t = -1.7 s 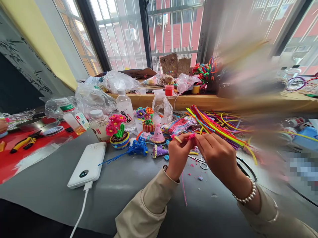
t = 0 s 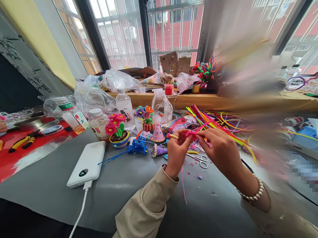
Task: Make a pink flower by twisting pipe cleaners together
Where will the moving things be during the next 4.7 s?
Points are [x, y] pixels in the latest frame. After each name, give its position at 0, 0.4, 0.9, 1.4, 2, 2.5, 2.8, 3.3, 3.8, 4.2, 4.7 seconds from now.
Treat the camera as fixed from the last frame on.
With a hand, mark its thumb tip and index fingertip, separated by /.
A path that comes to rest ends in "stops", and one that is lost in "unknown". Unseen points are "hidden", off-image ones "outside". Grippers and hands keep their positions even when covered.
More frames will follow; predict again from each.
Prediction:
left hand: [194, 136]/[191, 132] [196, 138]/[196, 136] [193, 136]/[191, 135] [195, 137]/[192, 132] [196, 138]/[195, 135] [197, 138]/[197, 134] [195, 138]/[196, 134] [196, 138]/[195, 136] [192, 136]/[189, 132] [194, 137]/[193, 135] [192, 135]/[192, 134]

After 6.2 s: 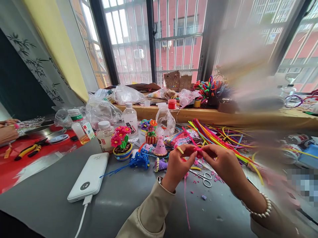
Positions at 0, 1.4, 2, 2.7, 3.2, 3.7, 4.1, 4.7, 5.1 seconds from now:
pink pipe cleaner flower: [198, 152] [195, 150] [199, 156] [199, 160] [198, 159] [197, 156] [198, 157] stops
left hand: [197, 154]/[198, 148] [194, 153]/[196, 149] [202, 156]/[201, 154] [199, 159]/[197, 154] [198, 159]/[197, 152] [198, 156]/[193, 148] [198, 157]/[193, 148] [198, 158]/[198, 153] [198, 159]/[197, 154]
right hand: [202, 152]/[201, 153] [199, 154]/[197, 154] [202, 150]/[199, 151] [202, 155]/[200, 154] [203, 156]/[203, 157] [206, 159]/[200, 148] [206, 158]/[199, 156] [205, 157]/[201, 157] [207, 160]/[202, 159]

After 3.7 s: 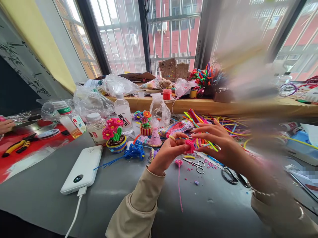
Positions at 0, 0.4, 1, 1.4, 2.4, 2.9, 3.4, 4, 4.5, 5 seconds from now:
pink pipe cleaner flower: [190, 146] [190, 148] [190, 148] [188, 148] [191, 138] [189, 138] [196, 144] [193, 142] [191, 139] [192, 140]
left hand: [190, 147]/[186, 138] [190, 148]/[186, 139] [190, 148]/[190, 144] [190, 149]/[190, 145] [193, 146]/[189, 137] [188, 143]/[190, 143] [197, 152]/[200, 151] [195, 149]/[194, 145] [194, 147]/[191, 140] [195, 148]/[191, 144]
right hand: [198, 149]/[192, 138] [198, 147]/[191, 146] [197, 147]/[194, 147] [199, 150]/[194, 149] [196, 145]/[197, 147] [198, 149]/[198, 145] [202, 149]/[198, 149] [199, 147]/[196, 147] [196, 147]/[193, 143] [195, 147]/[193, 145]

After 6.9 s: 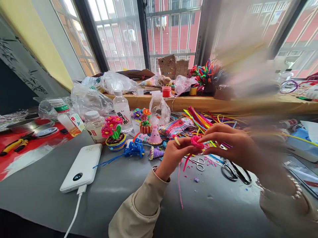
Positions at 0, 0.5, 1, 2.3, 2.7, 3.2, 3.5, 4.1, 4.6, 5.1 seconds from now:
pink pipe cleaner flower: [197, 142] [198, 145] [198, 147] [201, 148] [200, 153] [201, 154] [201, 157] [199, 146] [194, 137] [191, 137]
left hand: [198, 147]/[200, 145] [199, 152]/[201, 154] [200, 155]/[200, 157] [201, 154]/[203, 160] [202, 158]/[202, 165] [202, 161]/[203, 168] [202, 162]/[201, 169] [199, 148]/[203, 148] [190, 141]/[190, 130] [191, 142]/[191, 135]
right hand: [205, 151]/[199, 143] [207, 152]/[202, 151] [206, 152]/[203, 155] [207, 156]/[203, 154] [207, 160]/[203, 161] [211, 161]/[208, 163] [210, 166]/[207, 168] [211, 146]/[209, 143] [200, 139]/[198, 139] [195, 140]/[193, 134]

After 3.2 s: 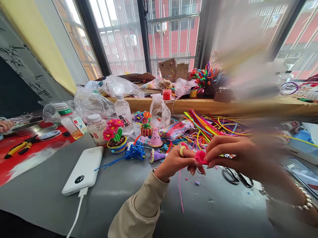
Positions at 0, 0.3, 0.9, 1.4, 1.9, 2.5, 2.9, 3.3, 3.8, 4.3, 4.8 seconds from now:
pink pipe cleaner flower: [201, 157] [201, 161] [199, 149] [194, 140] [191, 140] [187, 141] [187, 142] [185, 140] [189, 139] stops
left hand: [202, 164]/[203, 171] [202, 166]/[201, 172] [199, 151]/[203, 151] [190, 144]/[190, 133] [191, 144]/[191, 138] [187, 142]/[189, 138] [187, 143]/[190, 140] [187, 143]/[189, 139] [189, 143]/[189, 136] [188, 143]/[189, 140] [189, 144]/[190, 141]
right hand: [210, 164]/[207, 166] [210, 169]/[207, 172] [211, 149]/[208, 146] [200, 142]/[198, 141] [195, 143]/[193, 137] [192, 144]/[190, 139] [192, 145]/[192, 143] [190, 145]/[190, 144] [193, 142]/[192, 139] stops

